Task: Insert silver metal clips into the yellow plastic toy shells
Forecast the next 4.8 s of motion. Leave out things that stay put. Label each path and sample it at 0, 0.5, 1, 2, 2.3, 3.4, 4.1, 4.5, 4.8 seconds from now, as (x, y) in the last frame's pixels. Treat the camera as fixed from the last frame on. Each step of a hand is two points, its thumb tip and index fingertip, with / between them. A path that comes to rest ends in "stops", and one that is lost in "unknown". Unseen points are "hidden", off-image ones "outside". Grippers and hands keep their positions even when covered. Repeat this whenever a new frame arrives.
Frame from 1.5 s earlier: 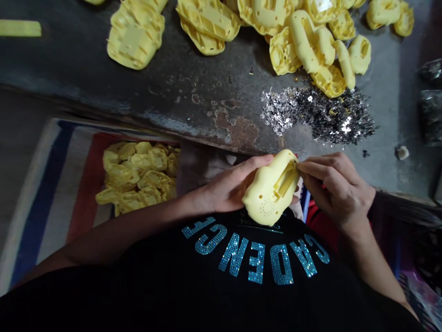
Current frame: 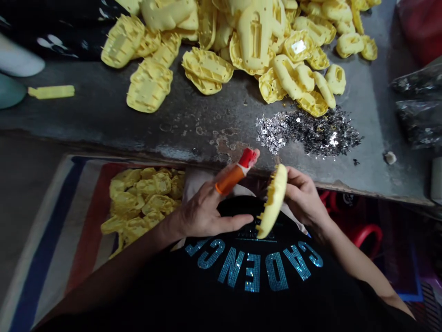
yellow plastic toy shell: (273, 200) (227, 162) (255, 175) (254, 174) (264, 184) (268, 190) (266, 181) (240, 187) (261, 190)
silver metal clip: hidden hidden hidden (294, 159) (284, 178) (284, 185) (276, 181) (272, 179) (282, 183)
left hand: (246, 213)/(252, 174) (224, 170)/(233, 138) (246, 168)/(261, 154) (243, 158)/(269, 163) (254, 165)/(281, 170) (261, 171)/(287, 176) (247, 167)/(285, 166) (227, 168)/(264, 176) (251, 171)/(281, 172)
right hand: (269, 185)/(271, 183) (311, 155)/(309, 154) (305, 157)/(301, 158) (294, 161)/(293, 162) (287, 182)/(284, 182) (290, 190)/(283, 190) (285, 213)/(269, 196) (284, 189)/(276, 191) (286, 188)/(283, 188)

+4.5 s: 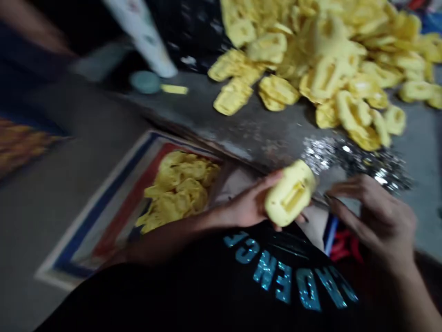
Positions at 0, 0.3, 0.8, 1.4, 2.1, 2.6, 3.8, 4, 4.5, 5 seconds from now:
yellow plastic toy shell: (290, 193) (307, 203) (312, 206) (312, 208) (316, 208) (327, 217) (302, 184) (294, 181) (284, 184) (291, 188)
silver metal clip: (325, 196) (331, 203) (330, 203) (324, 203) (329, 205) hidden hidden hidden hidden hidden
left hand: (287, 173)/(313, 190) (306, 182)/(328, 193) (318, 187)/(333, 198) (319, 189)/(333, 204) (320, 187)/(332, 199) (339, 227)/(334, 204) (304, 170)/(307, 165) (295, 168)/(300, 163) (291, 168)/(296, 163) (298, 172)/(301, 171)
right hand: (332, 209)/(330, 207) (332, 209)/(334, 207) (333, 210)/(334, 208) (330, 210)/(325, 205) (341, 215)/(336, 211) (329, 214)/(340, 191) (370, 197)/(365, 194) (367, 197)/(364, 195) (323, 182)/(317, 179) (323, 194)/(320, 196)

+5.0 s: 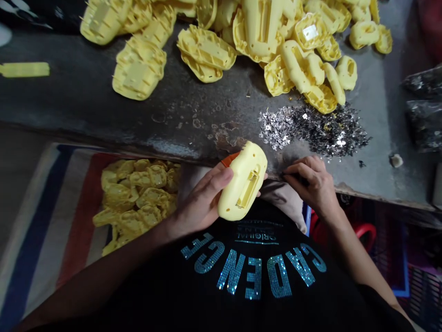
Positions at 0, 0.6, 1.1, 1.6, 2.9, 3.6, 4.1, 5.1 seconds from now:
yellow plastic toy shell: (243, 181) (252, 186) (266, 200) (267, 196) (259, 188) (266, 201) (267, 203) (267, 200)
silver metal clip: (282, 175) (287, 179) (280, 187) (287, 181) (293, 181) (285, 188) (273, 187) hidden
left hand: (237, 165)/(256, 155) (247, 163)/(269, 166) (264, 171)/(289, 179) (263, 169)/(286, 174) (263, 167)/(272, 168) (262, 174)/(284, 179) (262, 178)/(282, 177) (263, 185)/(278, 170)
right hand: (286, 171)/(284, 174) (293, 177)/(291, 179) (284, 189)/(281, 186) (289, 178)/(290, 178) (297, 180)/(295, 183) (285, 195)/(292, 192) (279, 190)/(276, 193) (277, 192)/(273, 171)

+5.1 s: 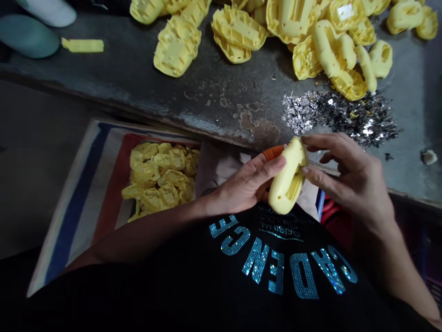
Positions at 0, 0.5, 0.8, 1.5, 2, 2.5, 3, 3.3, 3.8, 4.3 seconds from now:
yellow plastic toy shell: (288, 175) (280, 171) (241, 157) hidden hidden hidden hidden hidden hidden hidden
yellow plastic toy shell: (239, 28) (239, 28) (239, 28) (241, 17) (302, 174) (295, 190) (286, 163) (301, 167) (297, 174) (295, 183)
silver metal clip: hidden hidden hidden hidden hidden hidden hidden (345, 156) (347, 159) (328, 168)
left hand: (290, 153)/(299, 151) (282, 178)/(285, 162) (235, 164)/(243, 163) unknown
right hand: (298, 169)/(297, 147) (286, 163)/(296, 130) (249, 150)/(238, 110) (264, 45)/(266, 48) (327, 178)/(318, 178) (331, 188)/(322, 183) (345, 148)/(343, 147) (350, 162)/(344, 159) (347, 165)/(346, 163) (330, 174)/(329, 172)

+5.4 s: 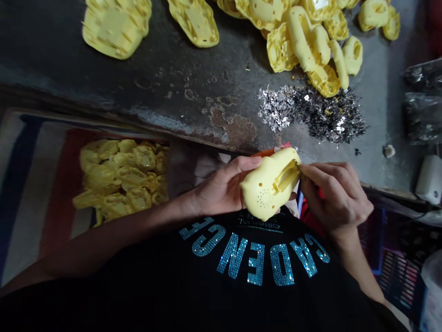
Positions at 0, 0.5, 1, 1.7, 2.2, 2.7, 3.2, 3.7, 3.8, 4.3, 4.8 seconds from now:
yellow plastic toy shell: (270, 183) (269, 186) (274, 186) (275, 188) (275, 189) (280, 191) (279, 193) (232, 159) (211, 134) (246, 156) (269, 177)
silver metal clip: hidden hidden hidden hidden hidden hidden hidden hidden hidden (293, 129) (285, 166)
left hand: (266, 155)/(287, 150) (269, 163)/(286, 151) (272, 162)/(291, 150) (275, 167)/(296, 152) (276, 170)/(298, 156) (281, 188)/(292, 161) (286, 197)/(294, 177) (230, 194)/(241, 136) (218, 174)/(232, 118) (230, 128)/(267, 135) (263, 155)/(287, 160)
right hand: (302, 175)/(294, 167) (297, 171)/(300, 176) (305, 170)/(306, 175) (300, 171)/(307, 165) (303, 168)/(306, 155) (289, 178)/(291, 166) (291, 178)/(294, 166) (258, 166)/(258, 163) (276, 143)/(276, 143) (295, 131)/(289, 131) (286, 169)/(288, 172)

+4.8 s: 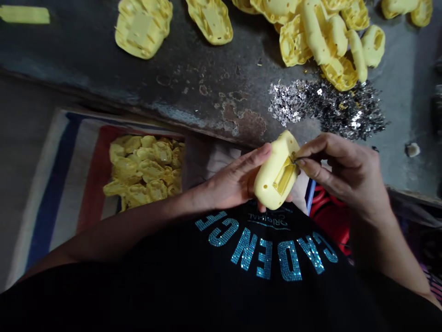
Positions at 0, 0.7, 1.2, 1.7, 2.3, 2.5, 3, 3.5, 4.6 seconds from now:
yellow plastic toy shell: (277, 171) (277, 170) (276, 159) (270, 157) (263, 155) (277, 169) (279, 177) (278, 176) (273, 179)
silver metal clip: hidden hidden hidden (305, 144) (304, 164) (309, 163) (291, 161) (286, 162) (285, 163)
left hand: (272, 146)/(297, 155) (273, 144)/(297, 151) (277, 141)/(284, 135) unknown
right hand: (295, 162)/(296, 165) (301, 161)/(296, 160) (308, 158)/(314, 139) (311, 146)/(304, 147) (308, 165)/(307, 166) (307, 168)/(310, 168) (293, 161)/(295, 162) (287, 161)/(293, 168) (300, 170)/(283, 165)

